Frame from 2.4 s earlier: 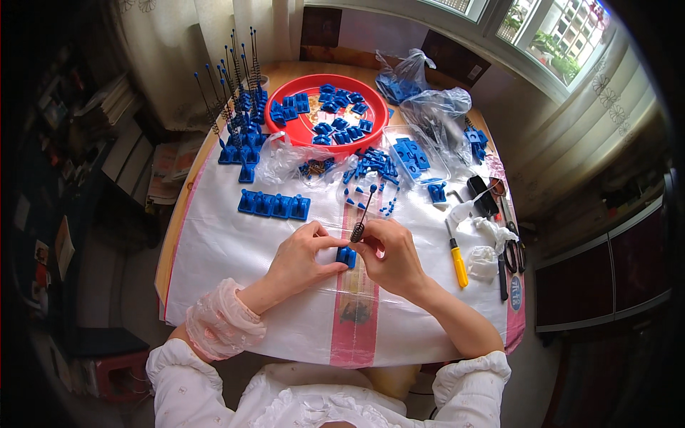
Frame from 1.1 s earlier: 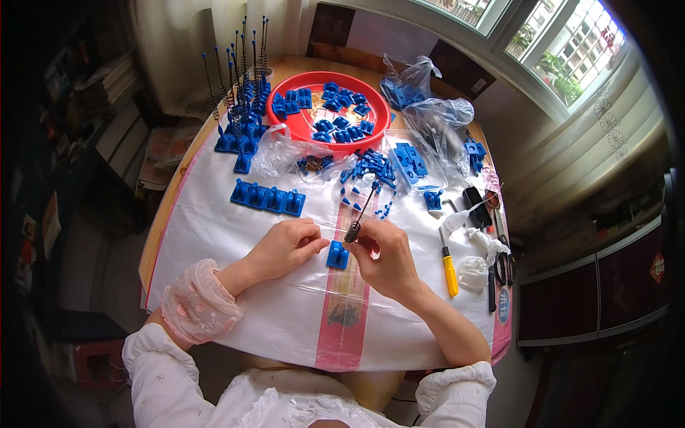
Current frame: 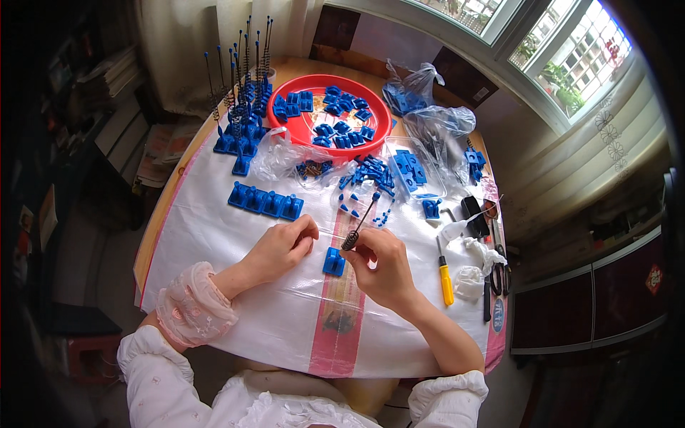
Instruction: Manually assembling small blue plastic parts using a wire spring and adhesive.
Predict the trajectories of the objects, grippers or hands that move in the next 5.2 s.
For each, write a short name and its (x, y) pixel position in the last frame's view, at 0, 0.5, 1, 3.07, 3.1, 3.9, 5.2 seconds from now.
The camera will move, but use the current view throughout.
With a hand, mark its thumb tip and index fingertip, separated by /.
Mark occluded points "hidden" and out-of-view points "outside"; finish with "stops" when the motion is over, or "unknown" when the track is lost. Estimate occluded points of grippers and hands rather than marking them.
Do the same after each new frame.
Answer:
left hand: (311, 239)/(313, 235) (320, 253)/(298, 250) (317, 254)/(299, 252) (314, 253)/(298, 250) (314, 253)/(298, 250) (314, 253)/(298, 250) (345, 254)/(346, 217)

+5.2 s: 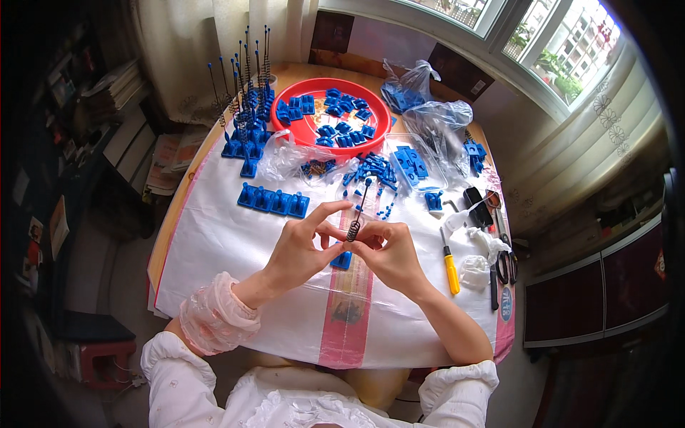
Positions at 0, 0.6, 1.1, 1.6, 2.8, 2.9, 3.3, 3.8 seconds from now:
left hand: (350, 247)/(349, 210) (349, 247)/(353, 219) (335, 266)/(339, 235) (337, 267)/(340, 242) (332, 268)/(337, 243) stops

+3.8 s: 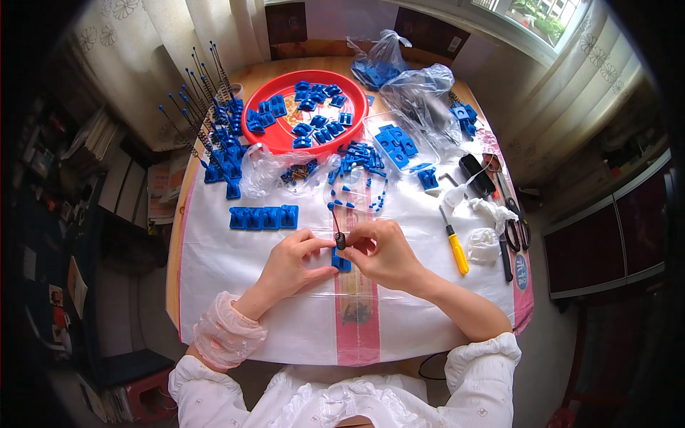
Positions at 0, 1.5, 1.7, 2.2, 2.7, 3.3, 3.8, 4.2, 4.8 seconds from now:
left hand: (334, 272)/(335, 246) (335, 272)/(334, 248) (336, 271)/(336, 246) (335, 272)/(335, 245) (336, 272)/(336, 245) (333, 251)/(334, 232) (339, 257)/(340, 236) (337, 252)/(336, 241) (337, 251)/(338, 240)

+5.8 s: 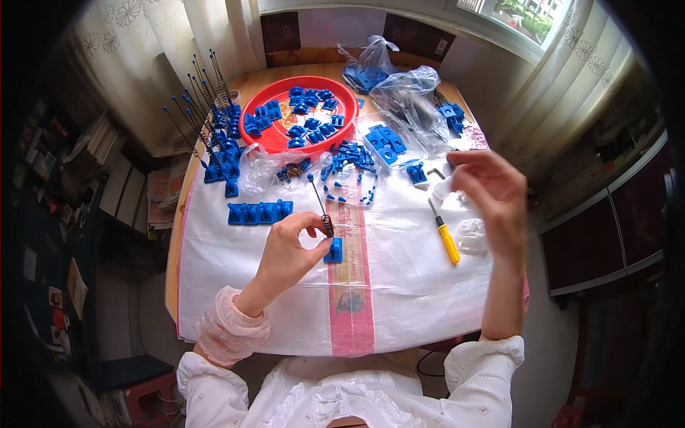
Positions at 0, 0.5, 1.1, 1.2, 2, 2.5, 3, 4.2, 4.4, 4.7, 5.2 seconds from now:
small white glue bottle: (442, 189) (442, 189) (457, 186) (457, 198) (437, 206) (420, 216) (417, 220) stops
right hand: (452, 175)/(446, 158) (448, 198)/(462, 182) (448, 192)/(456, 192) (450, 203)/(458, 199) (435, 203)/(434, 207) (419, 212)/(419, 218) (412, 217)/(415, 222) (409, 222)/(412, 226) stops

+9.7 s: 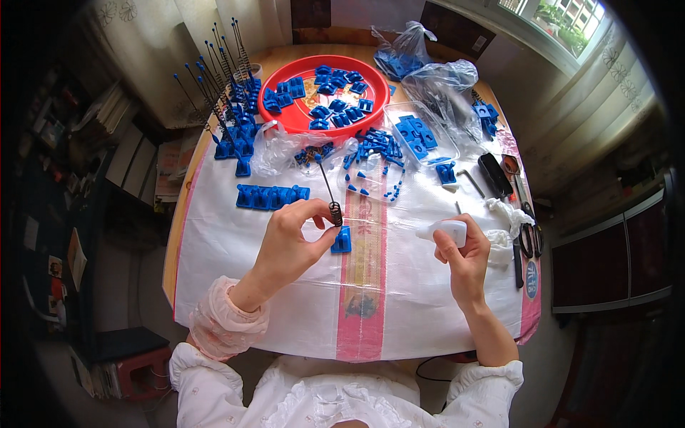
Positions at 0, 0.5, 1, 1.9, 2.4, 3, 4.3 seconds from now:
small white glue bottle: (448, 232) (452, 234) (447, 239) (456, 232) (464, 219) (453, 223) (452, 222)
right hand: (435, 232)/(439, 232) (443, 230)/(445, 236) (432, 239)/(437, 236) (446, 227)/(449, 236) (473, 207)/(468, 218) (457, 215)/(455, 223) (456, 210)/(447, 210)

